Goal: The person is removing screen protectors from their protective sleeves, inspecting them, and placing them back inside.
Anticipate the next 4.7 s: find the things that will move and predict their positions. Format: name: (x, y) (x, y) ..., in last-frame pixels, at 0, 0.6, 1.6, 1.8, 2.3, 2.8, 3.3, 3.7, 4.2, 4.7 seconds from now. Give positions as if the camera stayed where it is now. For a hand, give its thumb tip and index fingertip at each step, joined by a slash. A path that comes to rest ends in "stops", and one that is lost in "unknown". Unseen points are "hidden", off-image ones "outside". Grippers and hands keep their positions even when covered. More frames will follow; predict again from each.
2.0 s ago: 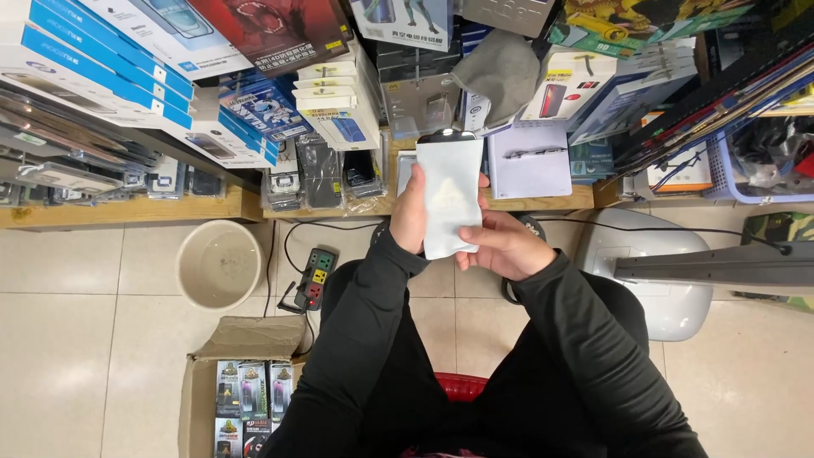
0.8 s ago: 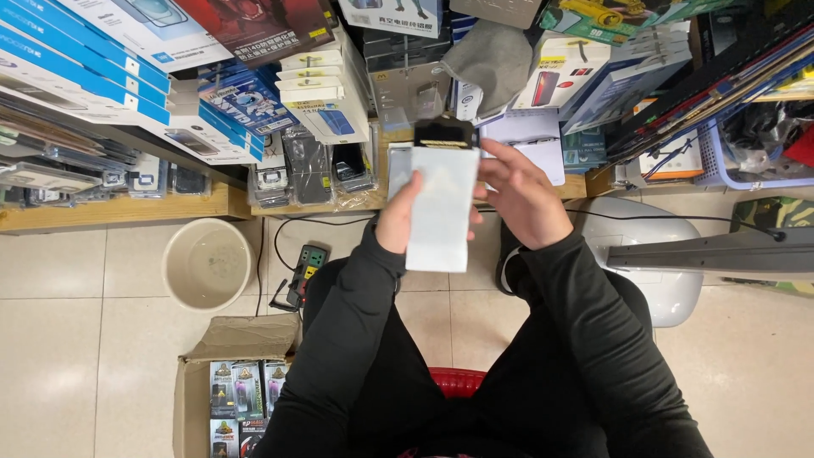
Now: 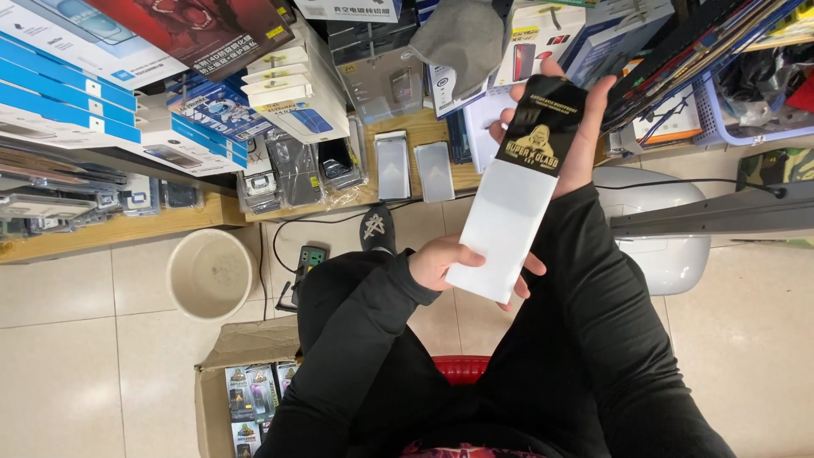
white translucent sleeve: (502, 232) (489, 235) (446, 263) (419, 260) (337, 140) (417, 157) (351, 138) (403, 153) (431, 170) (383, 149)
black screen protector with gold logo: (534, 140) (528, 143) (445, 200) (438, 196) (381, 172) (445, 206) (394, 170) (431, 195) (450, 212) (423, 184)
left hand: (485, 264)/(534, 247) (486, 255)/(535, 220) (421, 179)/(464, 172) (411, 176)/(450, 162) (337, 152)/(404, 139) (419, 179)/(463, 179) (351, 151)/(418, 141) (388, 166)/(440, 158) (429, 188)/(460, 173) (388, 162)/(432, 147)
right hand: (609, 82)/(543, 69) (602, 81)/(540, 74) (481, 181)/(459, 119) (455, 207)/(427, 151) (404, 282)/(374, 240) (465, 199)/(437, 147) (412, 283)/(374, 237) (434, 233)/(401, 187) (462, 203)/(438, 146) (440, 213)/(427, 148)

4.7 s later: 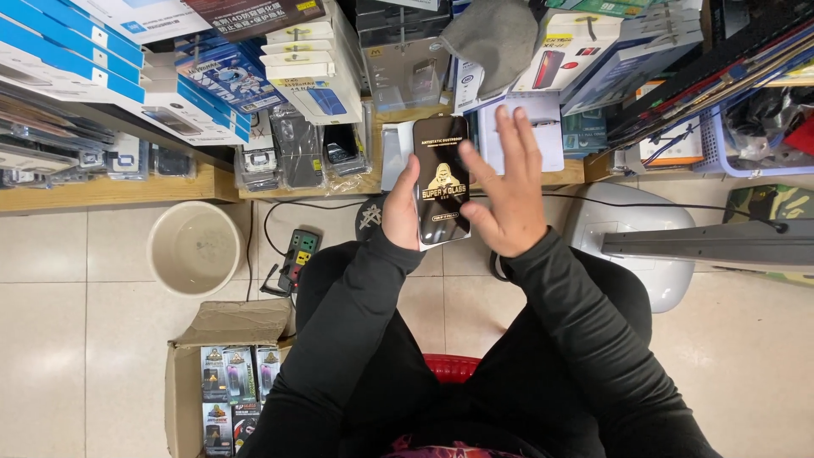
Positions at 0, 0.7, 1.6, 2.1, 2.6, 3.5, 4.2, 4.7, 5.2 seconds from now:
white translucent sleeve: (406, 140) (448, 175) (403, 146) (312, 116) (333, 129) (329, 129) (387, 158) (437, 179) (441, 169)
black screen protector with gold logo: (443, 181) (463, 211) (444, 188) (367, 147) (388, 147) (384, 151) (421, 165) (460, 189) (467, 197)
left hand: (410, 154)/(455, 143) (435, 176)/(462, 167) (413, 166)/(446, 142) (325, 132)/(369, 102) (348, 136)/(398, 107) (349, 137)/(379, 99) (411, 178)/(405, 110) (433, 184)/(455, 127) (453, 192)/(487, 165)
right hand: (462, 212)/(457, 144) (466, 217)/(448, 154) (483, 196)/(475, 128) (446, 232)/(422, 189) (418, 259)/(399, 209) (421, 273)/(400, 228) (432, 264)/(412, 229) (464, 244)/(440, 198) (523, 182)/(508, 129)

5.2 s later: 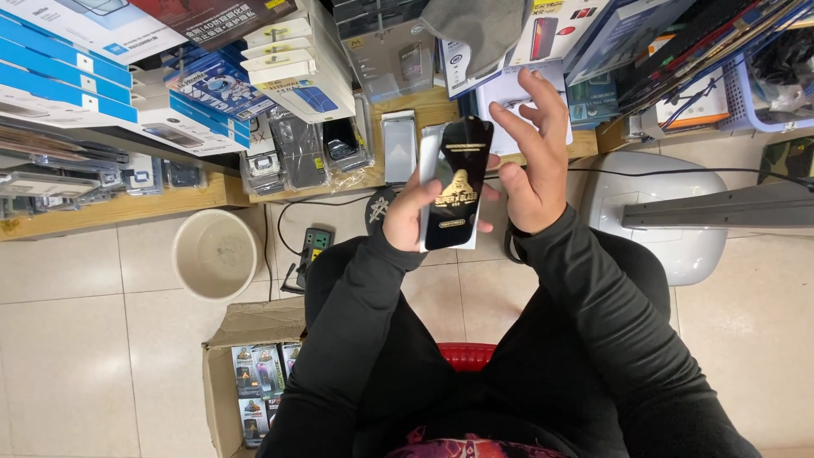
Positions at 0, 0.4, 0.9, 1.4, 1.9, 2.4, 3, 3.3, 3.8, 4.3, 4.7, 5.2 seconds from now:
white translucent sleeve: (429, 159) (355, 123) (375, 119) (395, 116) (415, 112) (441, 158) (444, 149) (443, 157) (419, 169) (421, 170) (437, 158) (444, 163)
black screen protector with gold logo: (458, 186) (399, 165) (452, 207) (453, 208) (399, 163) (456, 204) (457, 152) (477, 176) (510, 171) (507, 167) (535, 133) (527, 119)
left hand: (441, 182)/(477, 150) (348, 134)/(427, 126) (414, 165)/(459, 161) (424, 170)/(484, 173) (347, 139)/(420, 128) (432, 180)/(471, 176) (447, 164)/(451, 122) (444, 166)/(448, 122) (403, 147)/(427, 133) (419, 153)/(419, 125) (425, 155)/(437, 150) (438, 165)/(445, 150)
right hand: (509, 167)/(491, 111) (408, 278)/(381, 236) (465, 208)/(435, 154) (515, 163)/(489, 109) (408, 266)/(380, 226) (470, 195)/(444, 139) (462, 170)/(475, 110) (515, 130)/(488, 100) (570, 118)/(490, 101) (564, 115)/(492, 96) (611, 89)/(586, 50) (604, 92)/(585, 62)

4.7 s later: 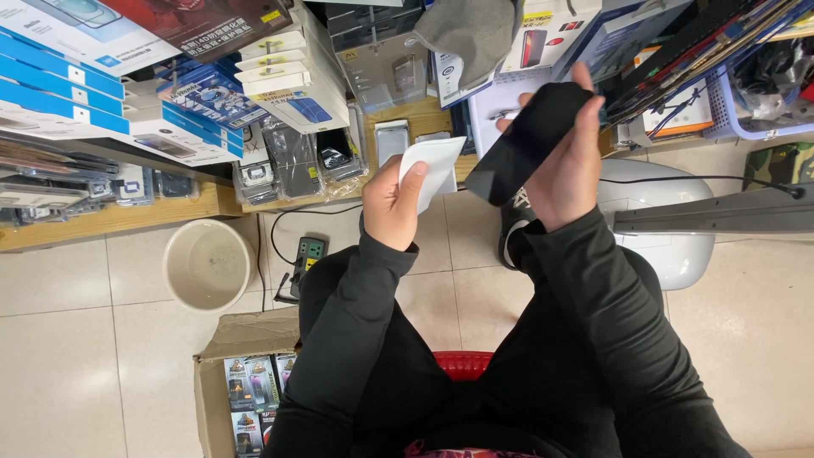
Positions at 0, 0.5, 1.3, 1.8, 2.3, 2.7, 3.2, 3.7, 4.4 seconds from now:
white translucent sleeve: (431, 169) (439, 175) (426, 221) (381, 227) (370, 200) (382, 215) (395, 236) (355, 237) (344, 197)
black screen protector with gold logo: (528, 144) (520, 130) (454, 160) hidden hidden hidden hidden hidden hidden
left hand: (419, 166)/(432, 161) (432, 175)/(439, 161) (448, 176)/(448, 172) (431, 159)/(427, 158) (356, 129)/(368, 116) (447, 164)/(438, 172) (443, 162)/(445, 173) (411, 149)/(415, 154) (322, 138)/(322, 125)
right hand: (601, 102)/(575, 64) (593, 105)/(574, 76) (456, 176)/(451, 143) (444, 190)/(458, 136) (410, 236)/(409, 249) (449, 174)/(442, 189) (477, 153)/(473, 172) (446, 169)/(445, 187) (440, 194)/(441, 207)

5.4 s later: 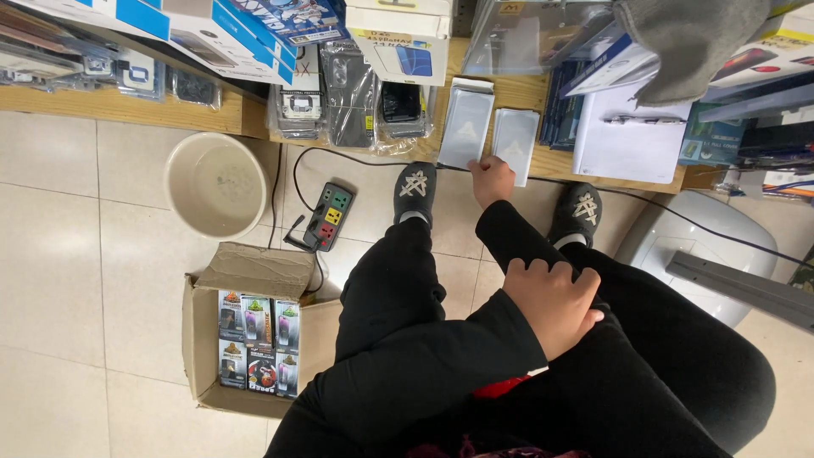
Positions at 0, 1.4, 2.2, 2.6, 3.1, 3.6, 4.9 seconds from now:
white translucent sleeve: (466, 129) (774, 448) stops
white translucent sleeve: (514, 145) (553, 144) (584, 247) (567, 244) (580, 228) (672, 380) (544, 367)
black screen protector with gold logo: hidden hidden (598, 140) (577, 135) (588, 116) (693, 250) (591, 284)
left hand: (592, 316)/(584, 284) (558, 262)/(556, 257) (541, 164)/(656, 171) (520, 176)/(630, 196) (531, 167)/(633, 185) (647, 288)/(701, 309) (564, 210)/(654, 250)
right hand: (472, 165)/(478, 172) (543, 165)/(546, 165) (545, 260)/(537, 272) (525, 286)/(524, 262) (540, 265)/(534, 258) (757, 284)/(655, 177) (734, 268)/(678, 177)

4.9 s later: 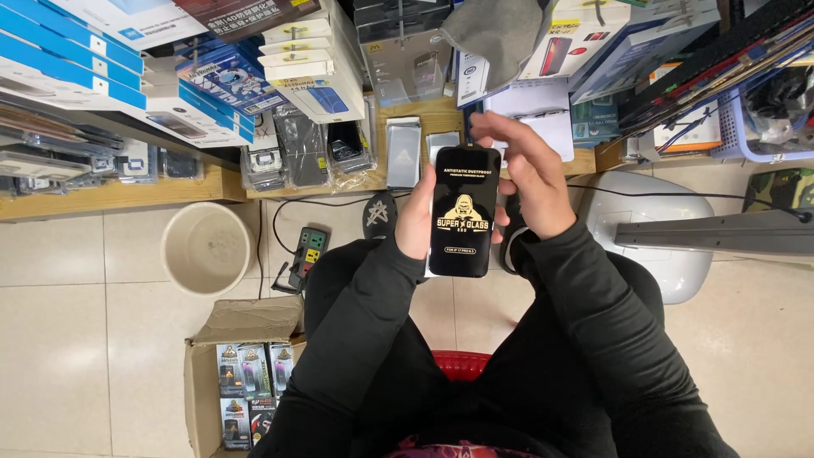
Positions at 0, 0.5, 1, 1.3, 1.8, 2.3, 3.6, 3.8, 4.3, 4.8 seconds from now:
white translucent sleeve: (429, 271) (412, 255) (365, 122) (427, 142) (432, 110) hidden (422, 252) (416, 245) (398, 208) (420, 211)
black screen protector with gold logo: (463, 211) (435, 189) (407, 167) (453, 199) (411, 169) (454, 201) (434, 184) (419, 176) (365, 150) (391, 153)
left hand: (423, 158)/(499, 175) (395, 134)/(456, 124) (356, 125)/(429, 112) (418, 152)/(460, 136) (361, 116)/(443, 122) (412, 159)/(441, 159) (392, 150)/(434, 121) (374, 141)/(423, 112) (313, 130)/(360, 98) (338, 131)/(363, 98)
right hand: (515, 154)/(485, 115) (451, 233)/(427, 173) (417, 284)/(389, 239) (468, 210)/(440, 155) (416, 296)/(385, 247) (451, 221)/(426, 165) (479, 186)/(460, 134) (469, 197)/(444, 147) (450, 231)/(416, 196) (430, 250)/(407, 205)

